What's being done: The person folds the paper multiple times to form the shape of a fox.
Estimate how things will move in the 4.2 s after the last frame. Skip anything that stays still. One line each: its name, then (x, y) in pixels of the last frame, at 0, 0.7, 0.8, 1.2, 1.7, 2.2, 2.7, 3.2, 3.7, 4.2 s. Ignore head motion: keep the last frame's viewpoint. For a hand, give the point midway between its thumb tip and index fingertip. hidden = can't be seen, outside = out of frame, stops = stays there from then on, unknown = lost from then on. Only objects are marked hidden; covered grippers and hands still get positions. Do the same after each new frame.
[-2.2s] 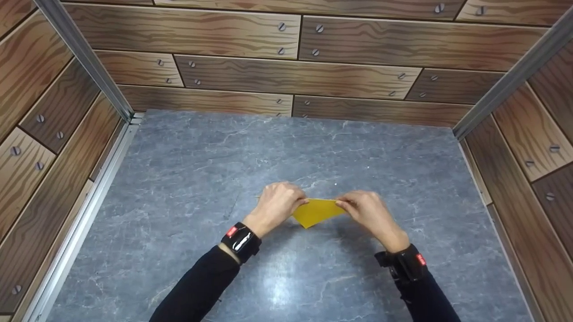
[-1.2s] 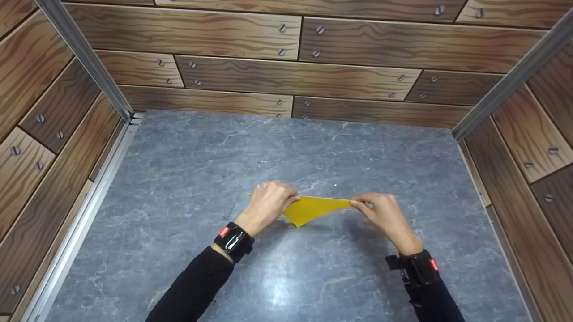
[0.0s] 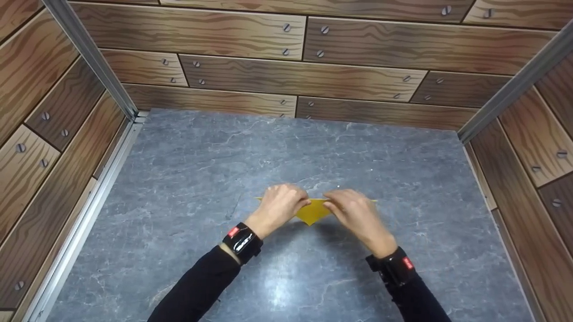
yellow origami paper: (313, 210) (317, 209) (317, 209) (318, 209) (319, 209) (318, 209) (321, 210) (324, 211) stops
left hand: (317, 205) (322, 205) (322, 205) (319, 205) (315, 204) (313, 205) (307, 204) (301, 203) (301, 204) (292, 202)
right hand: (331, 203) (332, 206) (333, 207) (335, 207) (337, 207) (337, 207) (339, 208) (342, 208) (343, 208) (347, 206)

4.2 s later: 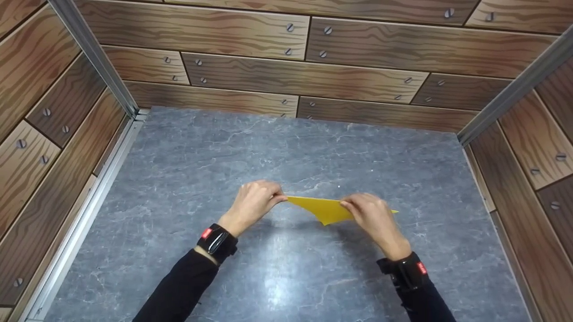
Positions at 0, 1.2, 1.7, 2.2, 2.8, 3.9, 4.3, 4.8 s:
yellow origami paper: (329, 209) (326, 210) (319, 219) (314, 225) (311, 222) stops
left hand: (293, 202) (298, 200) (293, 203) (289, 210) (307, 231) (308, 229) stops
right hand: (348, 206) (347, 206) (347, 208) (336, 211) (330, 208) (323, 234) stops

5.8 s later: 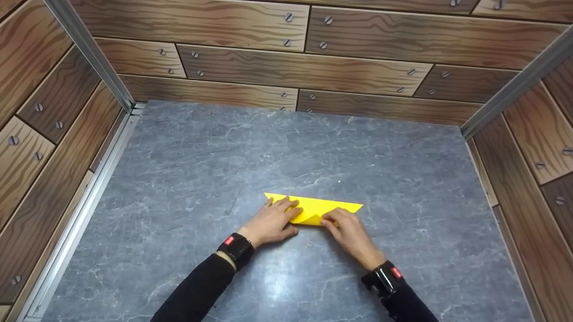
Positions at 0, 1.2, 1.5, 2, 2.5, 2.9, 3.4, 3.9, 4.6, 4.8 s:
right hand: (328, 224) (329, 211) (329, 212) (329, 211) (329, 212) (329, 212) (327, 214) (324, 223) stops

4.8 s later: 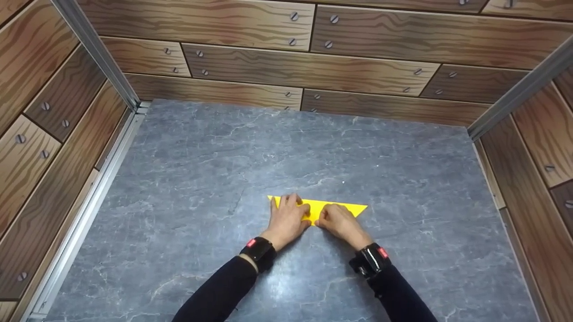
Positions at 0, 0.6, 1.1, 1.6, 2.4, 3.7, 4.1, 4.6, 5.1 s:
right hand: (327, 225) (328, 226) (327, 225) (325, 225) (332, 227) (348, 226) (328, 225) stops

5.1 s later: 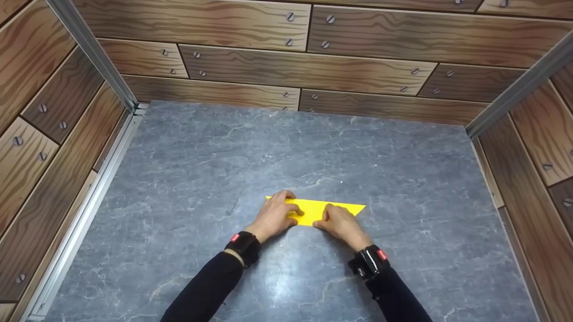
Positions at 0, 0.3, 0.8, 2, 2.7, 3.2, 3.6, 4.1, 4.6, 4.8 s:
left hand: (308, 219) (305, 219) (305, 219) (310, 221) (315, 228) (320, 237) stops
right hand: (327, 225) (328, 225) (339, 228) (346, 221) (333, 212) (333, 211) (338, 196) stops

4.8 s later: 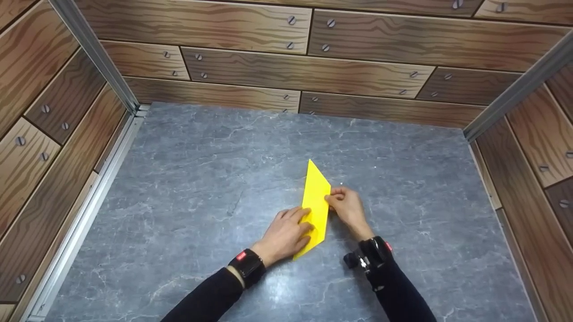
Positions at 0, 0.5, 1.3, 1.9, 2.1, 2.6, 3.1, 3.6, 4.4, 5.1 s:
yellow origami paper: (315, 209) (317, 206) (320, 207) (321, 205) (320, 204) (320, 202) (319, 199) (318, 196) (316, 194) (314, 198)
left hand: (319, 233) (316, 204) (319, 211) (319, 209) (319, 208) (319, 206) (318, 203) (317, 200) stops
right hand: (335, 199) (339, 196) (340, 190) (339, 198) (339, 198) (339, 205) (337, 211) (336, 216) stops

